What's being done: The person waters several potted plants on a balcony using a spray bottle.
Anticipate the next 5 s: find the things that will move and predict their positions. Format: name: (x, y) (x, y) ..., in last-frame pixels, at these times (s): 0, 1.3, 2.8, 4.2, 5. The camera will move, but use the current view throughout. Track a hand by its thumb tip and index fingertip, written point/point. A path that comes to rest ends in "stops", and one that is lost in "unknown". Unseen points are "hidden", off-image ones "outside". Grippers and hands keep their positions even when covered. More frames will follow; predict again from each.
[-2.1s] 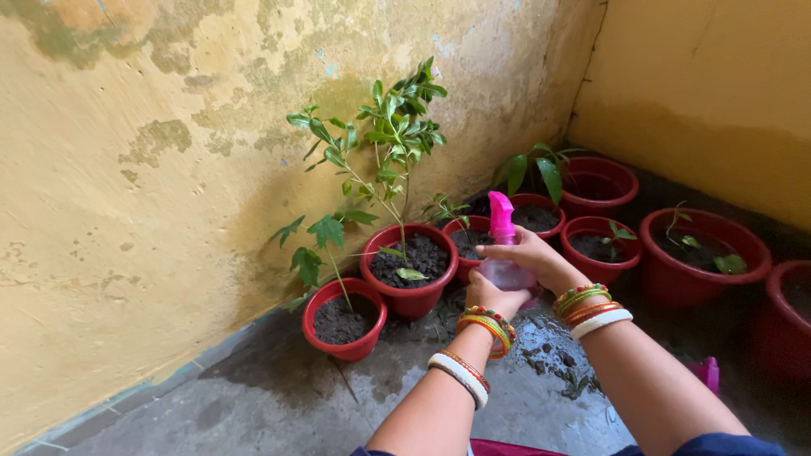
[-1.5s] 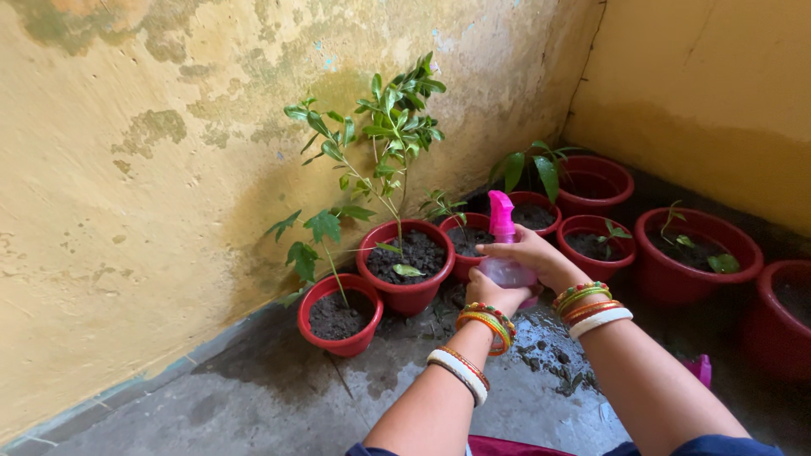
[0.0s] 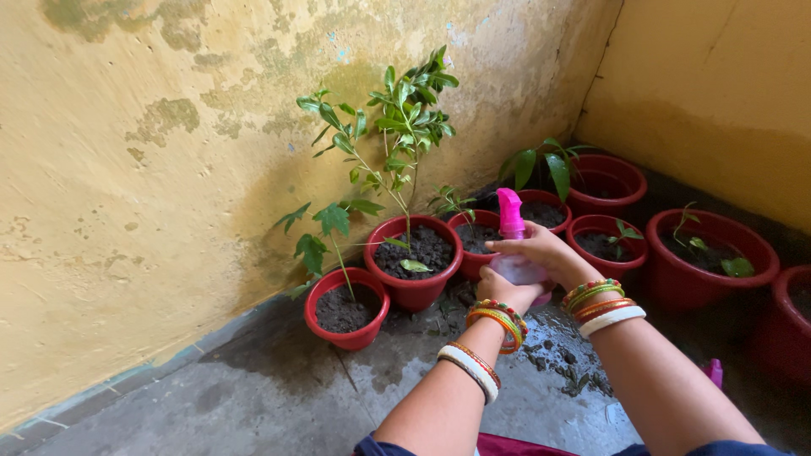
clear spray bottle with pink trigger head: (514, 243) (515, 241) (505, 231) (473, 217) (474, 217)
right hand: (490, 244)/(503, 235) (491, 243)/(504, 234) (480, 240)/(489, 218) (448, 231)/(451, 202) (447, 230)/(451, 201)

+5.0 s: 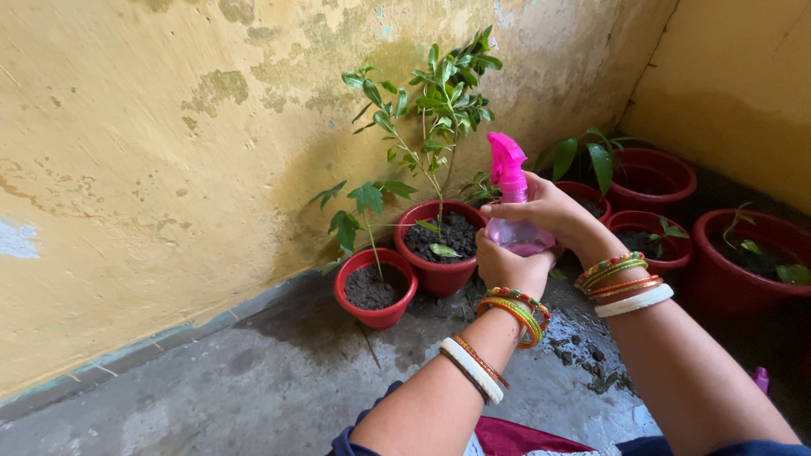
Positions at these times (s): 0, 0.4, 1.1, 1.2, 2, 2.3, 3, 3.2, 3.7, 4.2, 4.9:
clear spray bottle with pink trigger head: (516, 200) (522, 188) (449, 222) (438, 236) (407, 296) (409, 298) (418, 292) (434, 270) (510, 208) (515, 209) (515, 214)
left hand: (561, 244)/(500, 226) (564, 236)/(515, 211) (494, 275)/(438, 245) (480, 288)/(421, 262) (452, 346)/(389, 324) (455, 347)/(388, 322) (464, 348)/(395, 310) (475, 332)/(406, 289) (543, 282)/(473, 237) (551, 280)/(481, 239) (552, 287)/(483, 244)
right hand: (488, 212)/(493, 184) (492, 204)/(502, 170) (421, 234)/(434, 203) (406, 245)/(419, 219) (376, 308)/(391, 274) (380, 309)/(391, 273) (388, 311)/(400, 260) (405, 295)/(417, 240) (476, 218)/(495, 191) (483, 219)/(499, 190) (481, 224)/(498, 197)

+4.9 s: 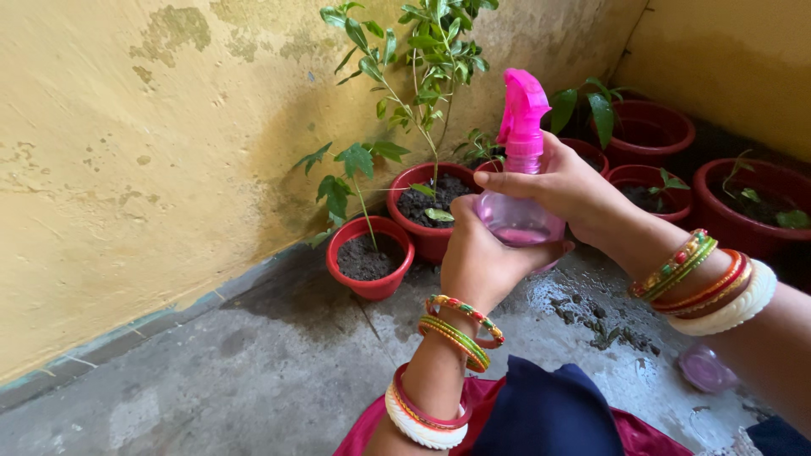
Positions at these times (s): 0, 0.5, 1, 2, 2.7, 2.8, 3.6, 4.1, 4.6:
clear spray bottle with pink trigger head: (522, 166) (515, 183) (437, 245) (429, 259) (440, 247) (448, 238) (529, 175) stops
left hand: (567, 245)/(485, 203) (566, 261)/(479, 222) (500, 305)/(418, 279) (492, 319)/(397, 277) (501, 314)/(407, 274) (511, 306)/(418, 266) (579, 264)/(489, 217) stops
right hand: (485, 179)/(500, 149) (474, 200)/(492, 163) (403, 265)/(409, 219) (392, 281)/(400, 230) (403, 271)/(415, 215) (412, 260)/(426, 204) (489, 186)/(506, 161) stops

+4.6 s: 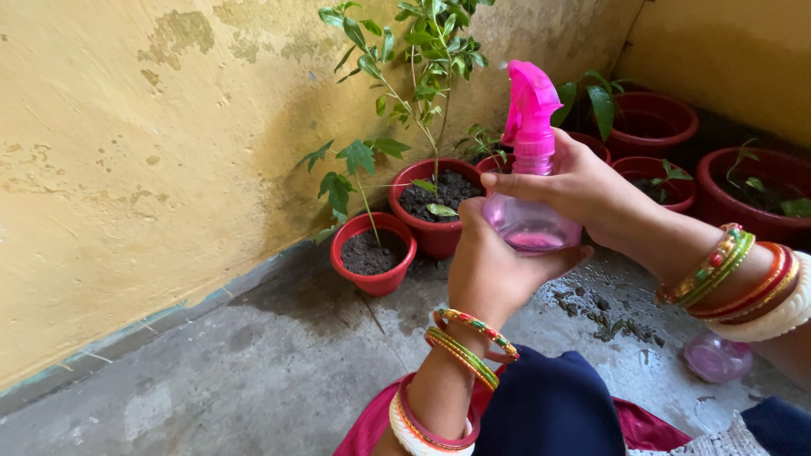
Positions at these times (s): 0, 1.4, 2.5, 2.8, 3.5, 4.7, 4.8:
clear spray bottle with pink trigger head: (532, 166) (438, 244) (506, 155) (530, 140) (590, 130) (594, 159) (595, 158)
left hand: (584, 252)/(490, 209) (508, 300)/(419, 271) (563, 237)/(481, 195) (586, 222)/(493, 185) (636, 205)/(551, 171) (648, 210)/(560, 197) (651, 210)/(563, 197)
right hand: (492, 182)/(505, 149) (406, 268)/(418, 208) (464, 171)/(479, 137) (491, 158)/(499, 121) (552, 140)/(567, 119) (561, 171)/(566, 154) (564, 169)/(570, 154)

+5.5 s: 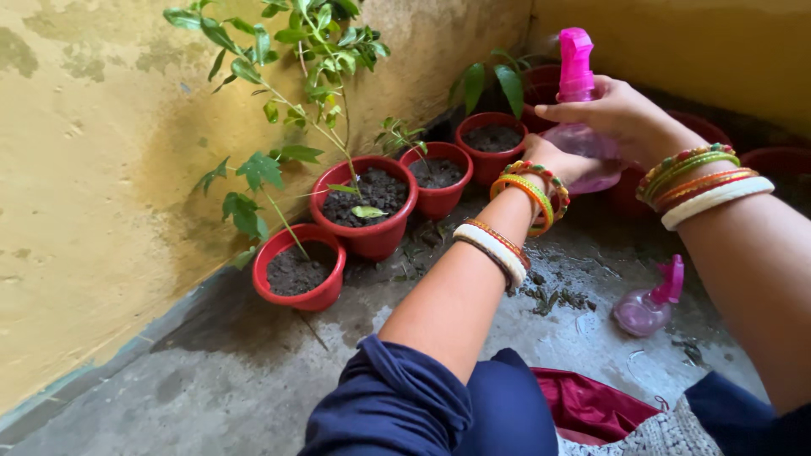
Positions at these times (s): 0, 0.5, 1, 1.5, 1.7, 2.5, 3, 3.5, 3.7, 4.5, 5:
clear spray bottle with pink trigger head: (578, 111) (593, 107) (616, 108) (686, 118) (692, 139) (690, 181) (690, 183) (688, 185) (688, 186) (781, 191) (803, 199)
left hand: (630, 175)/(581, 136) (644, 168)/(608, 135) (670, 167)/(564, 152) (732, 185)/(616, 156) (739, 202)/(637, 177) (745, 237)/(648, 213) (744, 241)/(647, 216) (742, 245)/(646, 218) (741, 247)/(646, 219) outside/(710, 224) outside/(741, 229)
right hand: (545, 111)/(559, 98) (561, 111)/(574, 96) (580, 121)/(590, 92) (647, 128)/(666, 105) (656, 148)/(672, 125) (655, 188)/(669, 170) (656, 191)/(671, 175) (653, 193)/(668, 180) (653, 195)/(664, 179) (741, 192)/(752, 181) (765, 197)/(777, 188)

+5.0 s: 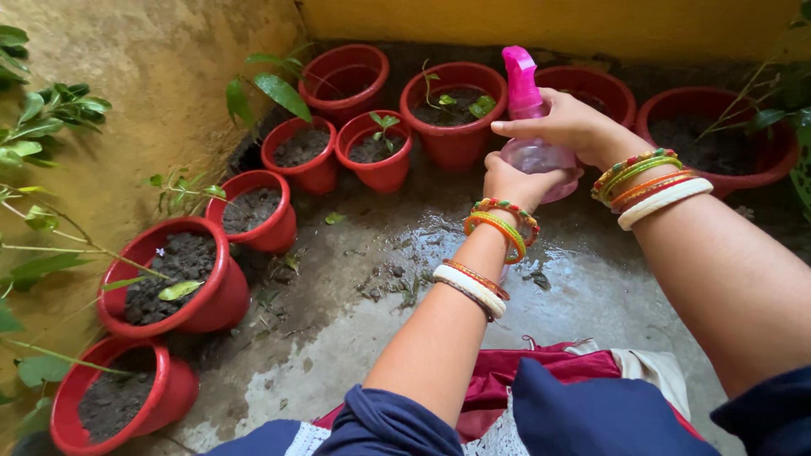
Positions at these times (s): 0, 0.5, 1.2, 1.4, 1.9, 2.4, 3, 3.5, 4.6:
clear spray bottle with pink trigger head: (530, 120) (532, 121) (530, 120) (528, 120) (524, 122) (530, 124) (581, 135) (630, 140) (647, 141)
left hand: (579, 172)/(508, 158) (580, 176)/(505, 161) (580, 173)/(507, 160) (576, 175)/(506, 161) (570, 173)/(506, 159) (574, 176)/(507, 163) (603, 201)/(556, 166) (646, 206)/(597, 172) (667, 210)/(613, 172)
right hand: (500, 131)/(513, 116) (501, 133)/(514, 115) (498, 136)/(513, 115) (498, 137)/(513, 115) (492, 138)/(507, 116) (498, 140)/(512, 117) (547, 145)/(574, 104) (596, 142)/(614, 125) (613, 142)/(636, 118)

